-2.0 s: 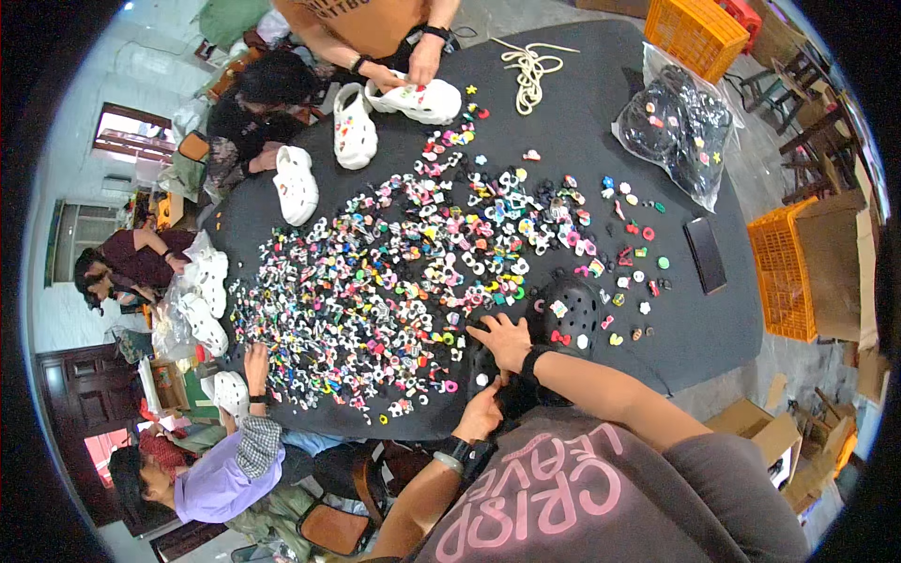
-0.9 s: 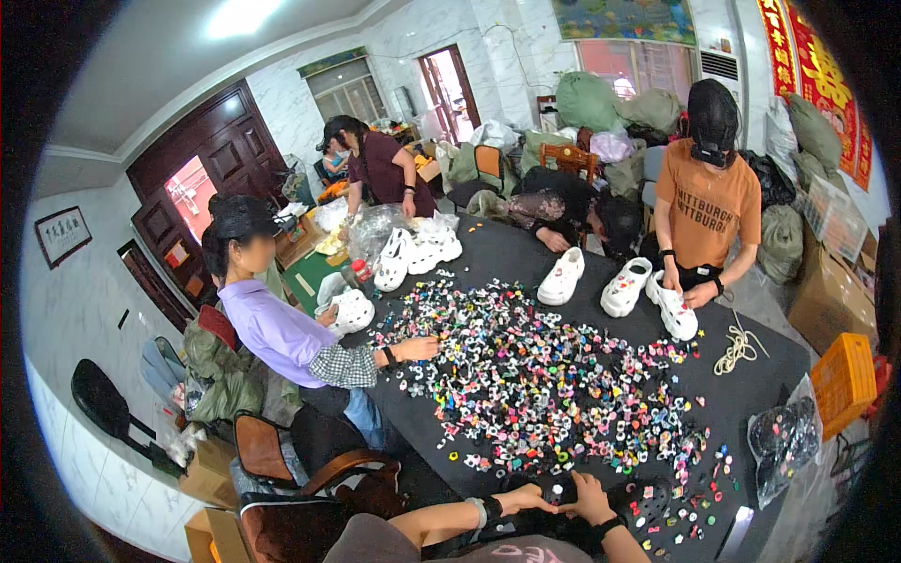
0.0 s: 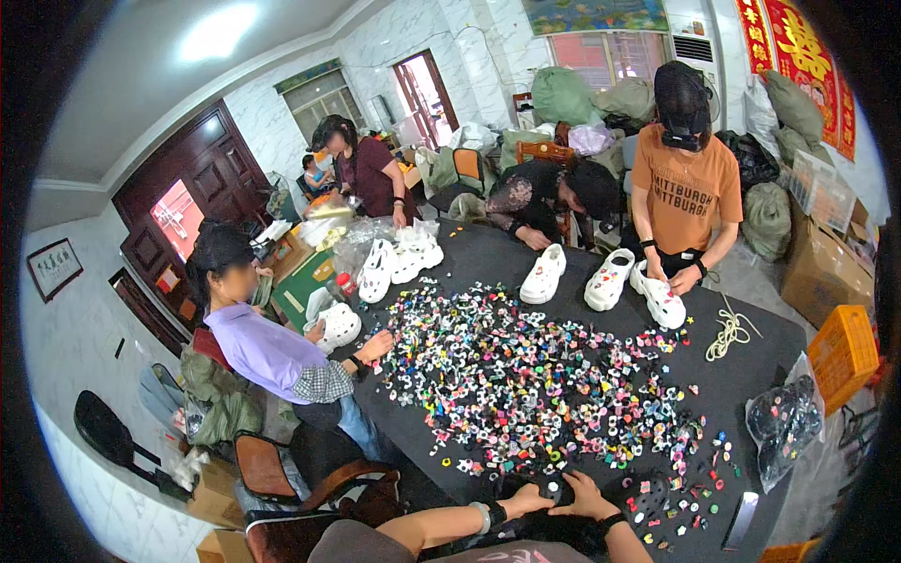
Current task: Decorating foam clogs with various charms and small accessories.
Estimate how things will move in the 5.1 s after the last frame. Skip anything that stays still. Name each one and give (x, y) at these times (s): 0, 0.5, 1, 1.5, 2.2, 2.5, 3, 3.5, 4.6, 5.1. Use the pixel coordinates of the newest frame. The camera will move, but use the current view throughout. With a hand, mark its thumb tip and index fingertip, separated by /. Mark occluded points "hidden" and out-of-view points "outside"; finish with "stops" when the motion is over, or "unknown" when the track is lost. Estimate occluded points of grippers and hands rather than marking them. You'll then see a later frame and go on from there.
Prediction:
left hand: (555, 502)/(541, 504) (549, 506)/(543, 500) (546, 507)/(535, 501) (544, 507)/(541, 501) (549, 508)/(546, 502) (550, 507)/(539, 503) (538, 511)/(540, 503) (548, 498)/(534, 501) (540, 493)/(547, 497) (542, 492)/(553, 499)
right hand: (550, 514)/(566, 477) (549, 517)/(563, 475) (548, 513)/(559, 474) (546, 511)/(556, 475) (553, 515)/(565, 474) (555, 514)/(567, 475) (549, 509)/(566, 473) (556, 510)/(568, 492) (551, 507)/(557, 504) (560, 504)/(563, 502)

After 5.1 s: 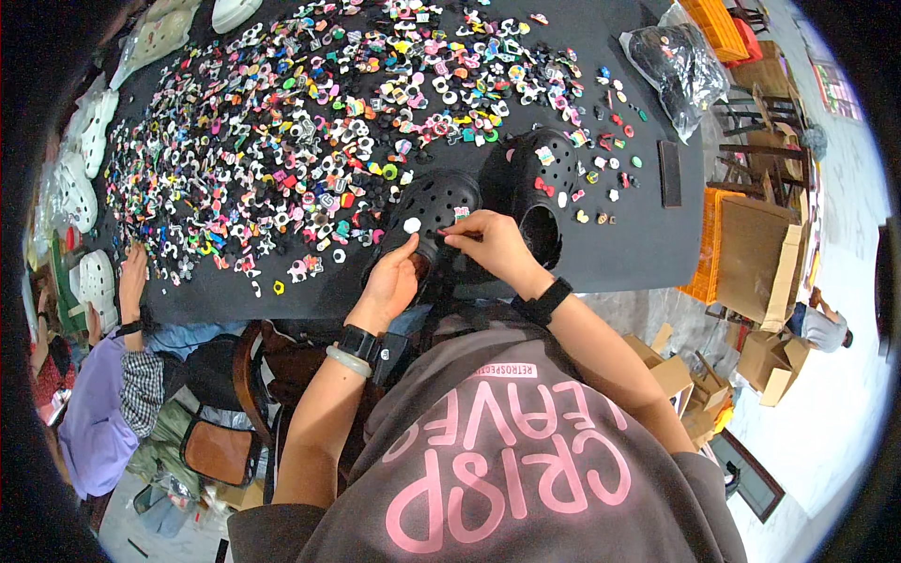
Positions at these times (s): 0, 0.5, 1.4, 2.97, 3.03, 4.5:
black clog with white flower charm: (429, 222) (429, 221) (427, 218) (423, 224) (422, 223) (394, 231)
left hand: (413, 234)/(434, 231) (416, 234)/(439, 237) (446, 237)/(443, 245) (434, 244)/(427, 239) (435, 242)/(426, 237) (400, 247)/(398, 245)
right hand: (451, 238)/(451, 231) (442, 244)/(453, 235) (451, 247)/(468, 234) (438, 226)/(439, 217) (438, 225)/(439, 216) (411, 262)/(411, 233)

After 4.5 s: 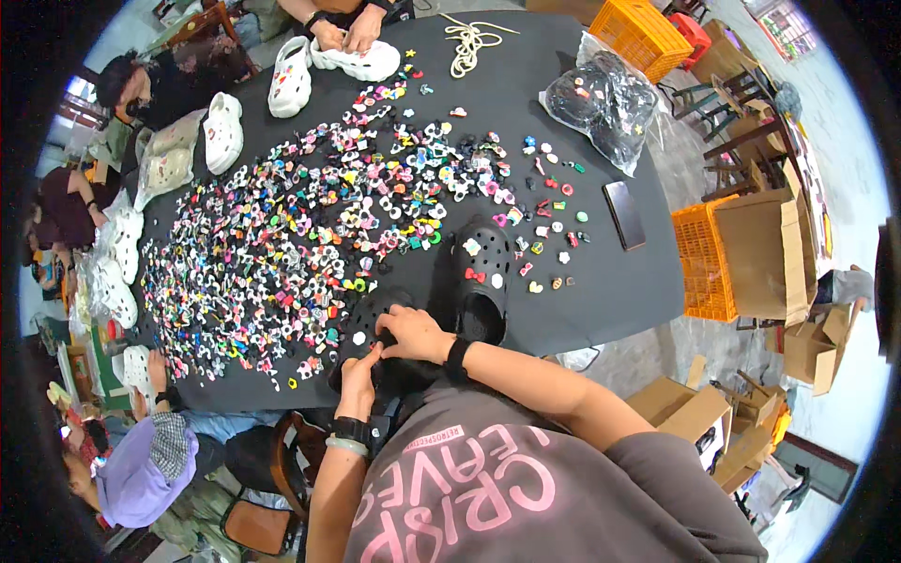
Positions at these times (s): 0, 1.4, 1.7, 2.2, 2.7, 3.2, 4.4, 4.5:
left hand: (379, 344)/(379, 342) (396, 347)/(399, 344) (391, 342)/(395, 338) (380, 344)/(385, 348) (375, 344)/(384, 341) (379, 346)/(390, 339) (388, 352)/(392, 352) (388, 352)/(394, 346)
right hand: (386, 356)/(384, 332) (402, 351)/(362, 317) (399, 351)/(360, 315) (392, 357)/(369, 296) stops

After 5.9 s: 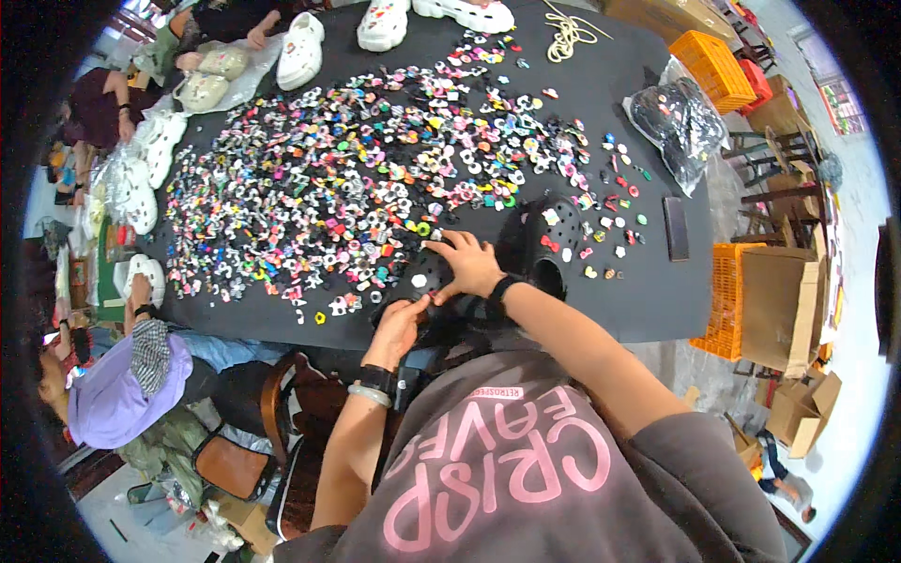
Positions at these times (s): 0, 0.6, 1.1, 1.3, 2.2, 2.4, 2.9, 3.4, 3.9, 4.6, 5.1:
black clog with white flower charm: (421, 281) (638, 234) (644, 241) (640, 242) (265, 356) (204, 344) (137, 293) (173, 243) (153, 230) (428, 174) (428, 174)
black clog with red bow charm: (552, 243) (552, 243) (552, 243) (562, 250) (378, 294) (320, 300) (221, 270) (228, 249) (213, 240) (405, 205) (405, 205)
small red charm: (431, 297) (469, 245) (489, 231) (504, 226) (325, 280) (287, 293) (215, 269) hidden hidden hidden hidden
left hand: (425, 296)/(429, 299) (463, 265)/(463, 259) (517, 271)/(488, 246) (530, 268)/(507, 246) (350, 314)/(335, 311) (318, 320)/(304, 326) (240, 289)/(232, 296) (239, 280)/(229, 280) (272, 264)/(247, 254) (411, 327)/(401, 312) (420, 296)/(425, 298)
right hand: (441, 307)/(431, 244) (608, 280)/(609, 266) (596, 285)/(592, 273) (573, 288)/(568, 276) (555, 290)/(551, 278) (540, 298)/(538, 282) (521, 307)/(522, 289) (516, 314)/(521, 300) (519, 318)/(525, 302) (634, 285)/(625, 277) (682, 263)/(687, 259)

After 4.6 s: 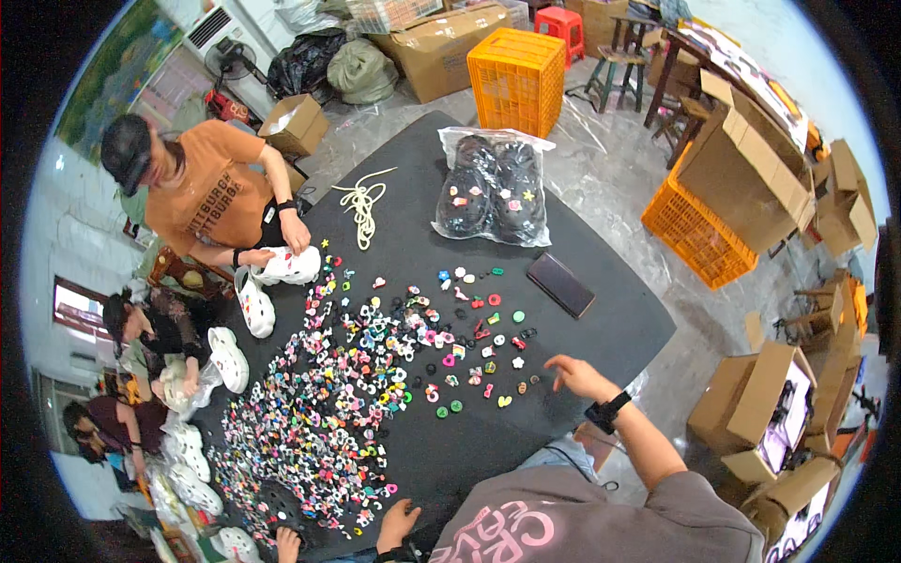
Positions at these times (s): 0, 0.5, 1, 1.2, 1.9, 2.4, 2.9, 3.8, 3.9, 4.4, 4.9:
clear plastic bag: (493, 187) (493, 187) (493, 187) (490, 189) (480, 189) (470, 225) (427, 360) (414, 432) (419, 433) (421, 435) (428, 447)
black clog with pink cup charm: (467, 186) (467, 186) (467, 186) (463, 191) (454, 187) (439, 221) (380, 365) (383, 431) (385, 432) (390, 422) (405, 434)
black clog with yellow star charm: (517, 191) (517, 191) (517, 191) (512, 192) (498, 194) (493, 230) (460, 375) (445, 457) (449, 459) (443, 457) (450, 466)
left hand: (418, 509)/(408, 501) (397, 494)/(403, 493) (425, 547)/(424, 547) outside outside (418, 536)/(421, 533) (390, 420)/(409, 404) (367, 471)/(380, 452) (371, 470)/(383, 452) (372, 452)/(386, 438) (388, 454)/(391, 442)
right hand: (558, 369)/(547, 368) (592, 305)/(591, 299) (555, 200)/(558, 198) (531, 198)/(535, 198) (508, 199)/(500, 205) (515, 232)/(508, 230) (502, 385)/(493, 352) (527, 401)/(513, 392) (537, 375)/(523, 368) (482, 423)/(475, 405) (484, 453)/(478, 431)

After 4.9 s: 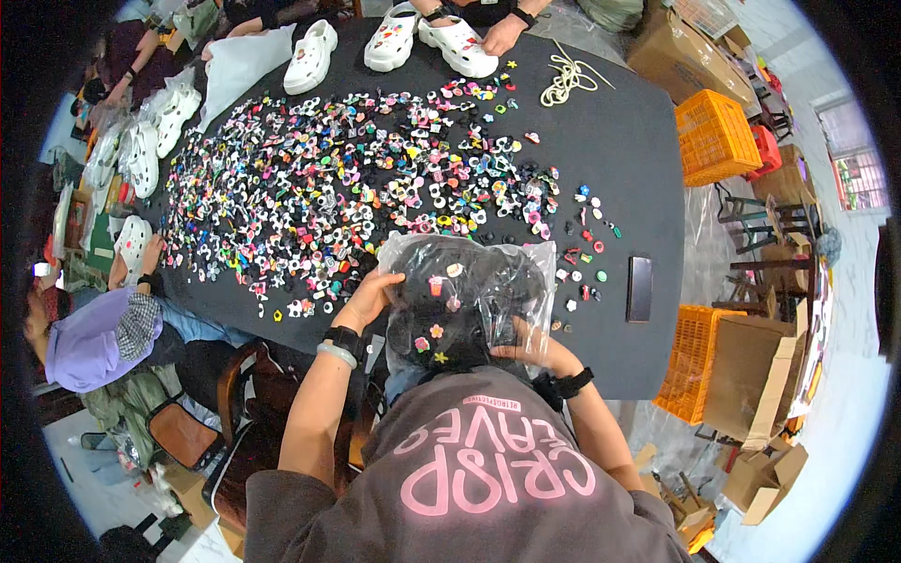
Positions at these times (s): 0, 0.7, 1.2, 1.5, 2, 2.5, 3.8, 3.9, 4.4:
clear plastic bag: (465, 303) (468, 295) (461, 295) (461, 287) (422, 284) (415, 294) (427, 285) (429, 285) (438, 292)
black clog with pink cup charm: (467, 274) (459, 265) (470, 267) (479, 258) (465, 263) (472, 281) (602, 315) (602, 312) (579, 258)
black clog with yellow star charm: (453, 334) (463, 327) (460, 331) (472, 333) (460, 339) (436, 334) (450, 332) stops
left hand: (399, 271)/(407, 262) (393, 291)/(400, 290) (372, 281)/(378, 284) (351, 262)/(359, 266) (325, 271)/(333, 273) (341, 285)/(327, 271) (387, 291)/(373, 271) (387, 292)/(373, 272) (400, 311)/(395, 294)
right hand: (496, 349)/(499, 326) (510, 312)/(531, 272) (523, 300)/(510, 312) (558, 308)/(541, 321) (534, 341)/(527, 322) (522, 311)/(518, 304) (628, 337)/(636, 317) (632, 340)/(639, 323) (594, 308)/(595, 304)

